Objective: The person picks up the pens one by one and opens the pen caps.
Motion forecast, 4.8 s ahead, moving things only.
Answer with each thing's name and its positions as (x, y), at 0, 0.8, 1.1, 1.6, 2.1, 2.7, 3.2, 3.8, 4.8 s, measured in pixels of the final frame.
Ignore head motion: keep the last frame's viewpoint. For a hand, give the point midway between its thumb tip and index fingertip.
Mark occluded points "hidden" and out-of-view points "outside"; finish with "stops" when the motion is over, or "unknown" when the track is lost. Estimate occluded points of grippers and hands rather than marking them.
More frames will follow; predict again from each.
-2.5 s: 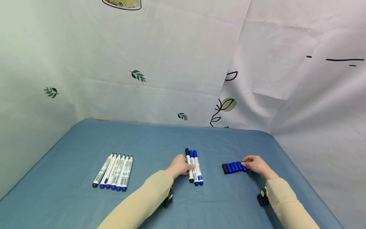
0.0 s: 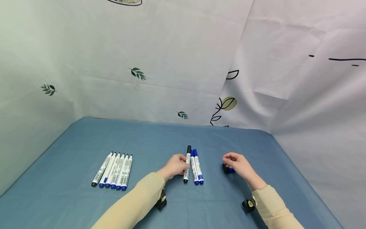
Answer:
white marker with black end: (187, 167) (186, 164) (184, 165) (184, 175) (183, 180) (182, 172) (182, 173) (181, 176) (157, 166)
black marker cap: (189, 149) (193, 145) (195, 148) (202, 162) (201, 170) (201, 171) (200, 172) (200, 175) (239, 147)
left hand: (186, 167) (185, 163) (184, 165) (183, 174) (181, 178) (180, 176) (182, 179) (183, 181) (157, 170)
right hand: (221, 161) (216, 161) (211, 162) (201, 164) (195, 172) (196, 175) (195, 175) (195, 181) (239, 147)

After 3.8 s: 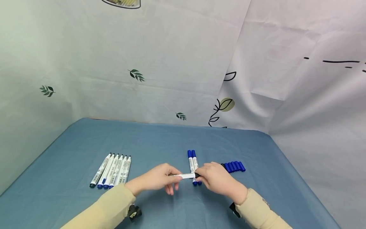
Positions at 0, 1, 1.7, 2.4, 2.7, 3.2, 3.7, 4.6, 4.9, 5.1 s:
white marker with black end: (179, 176) (156, 166) (153, 167) (142, 165) (134, 168) (132, 171) (131, 172) stops
black marker cap: (198, 175) (236, 147) (231, 155) (229, 158) (227, 159) (226, 160) (224, 161) stops
left hand: (181, 182) (156, 170) (154, 170) (140, 169) (132, 173) (127, 174) (125, 176) stops
right hand: (194, 181) (236, 147) (226, 157) (223, 160) (222, 161) (221, 162) stops

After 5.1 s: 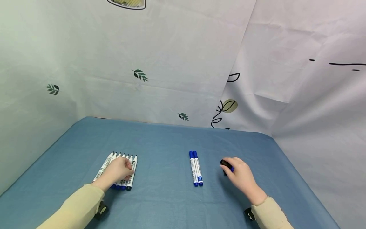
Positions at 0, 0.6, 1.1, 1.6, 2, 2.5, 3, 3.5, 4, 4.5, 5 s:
black marker cap: (225, 163) (230, 161) (233, 161) (236, 162) (238, 160) (247, 161) (250, 165) (249, 167) stops
left hand: (126, 174) (128, 173) (131, 171) (133, 171) (142, 173) (153, 173) (163, 173) (170, 172) (178, 171) (183, 167) (189, 165)
right hand: (221, 166) (225, 163) (229, 164) (233, 165) (236, 162) (245, 160) (248, 164) (246, 166) (246, 166) (249, 161) (249, 158)

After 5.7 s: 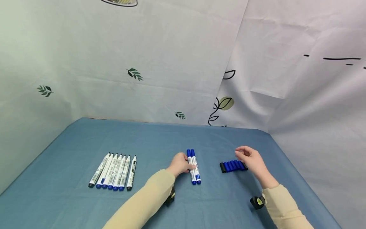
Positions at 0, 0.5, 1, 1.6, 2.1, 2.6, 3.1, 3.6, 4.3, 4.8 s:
white marker with blue end: (192, 169) (191, 169) (190, 170) (188, 169) (185, 170) (186, 172) (186, 180) (182, 183) (182, 175) (181, 177)
blue marker cap: (189, 153) (189, 153) (190, 153) (192, 153) (194, 155) (198, 157) (202, 165) (201, 175) stops
left hand: (189, 167) (189, 167) (188, 167) (186, 167) (184, 168) (184, 169) (185, 175) (183, 177) (182, 181) (183, 184)
right hand: (234, 152) (232, 153) (228, 157) (220, 165) (215, 167) (212, 166) (202, 169) (197, 177) (193, 174) (194, 179)

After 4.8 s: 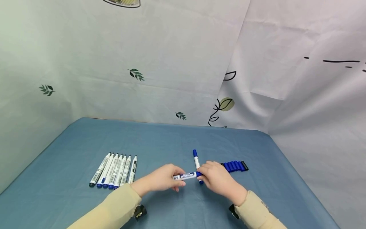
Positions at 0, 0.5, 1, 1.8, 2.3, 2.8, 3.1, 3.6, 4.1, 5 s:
white marker with blue end: (182, 177) (181, 176) (154, 166) (153, 165) (148, 160) (140, 166) (139, 167) (139, 169) (138, 171) (138, 173)
blue marker cap: (200, 174) (199, 173) (235, 152) (225, 158) (225, 161) (224, 162) (223, 162) (223, 163) (222, 163) hidden
left hand: (184, 184) (183, 182) (158, 170) (154, 167) (145, 162) (136, 164) (134, 167) (135, 170) (132, 172) (132, 173)
right hand: (195, 179) (194, 173) (234, 153) (223, 159) (220, 161) (219, 163) stops

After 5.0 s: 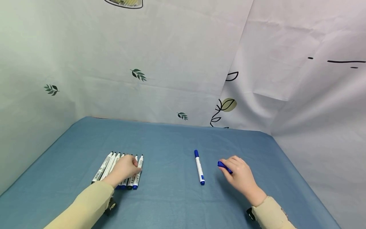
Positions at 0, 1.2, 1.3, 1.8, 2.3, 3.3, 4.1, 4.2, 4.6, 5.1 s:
blue marker cap: hidden (223, 165) (223, 166) (223, 167) (221, 166) (233, 157) (253, 164) stops
left hand: (133, 172) (135, 170) (135, 170) (144, 169) (160, 168) (180, 168) (183, 168) (184, 167) (189, 167) (195, 169)

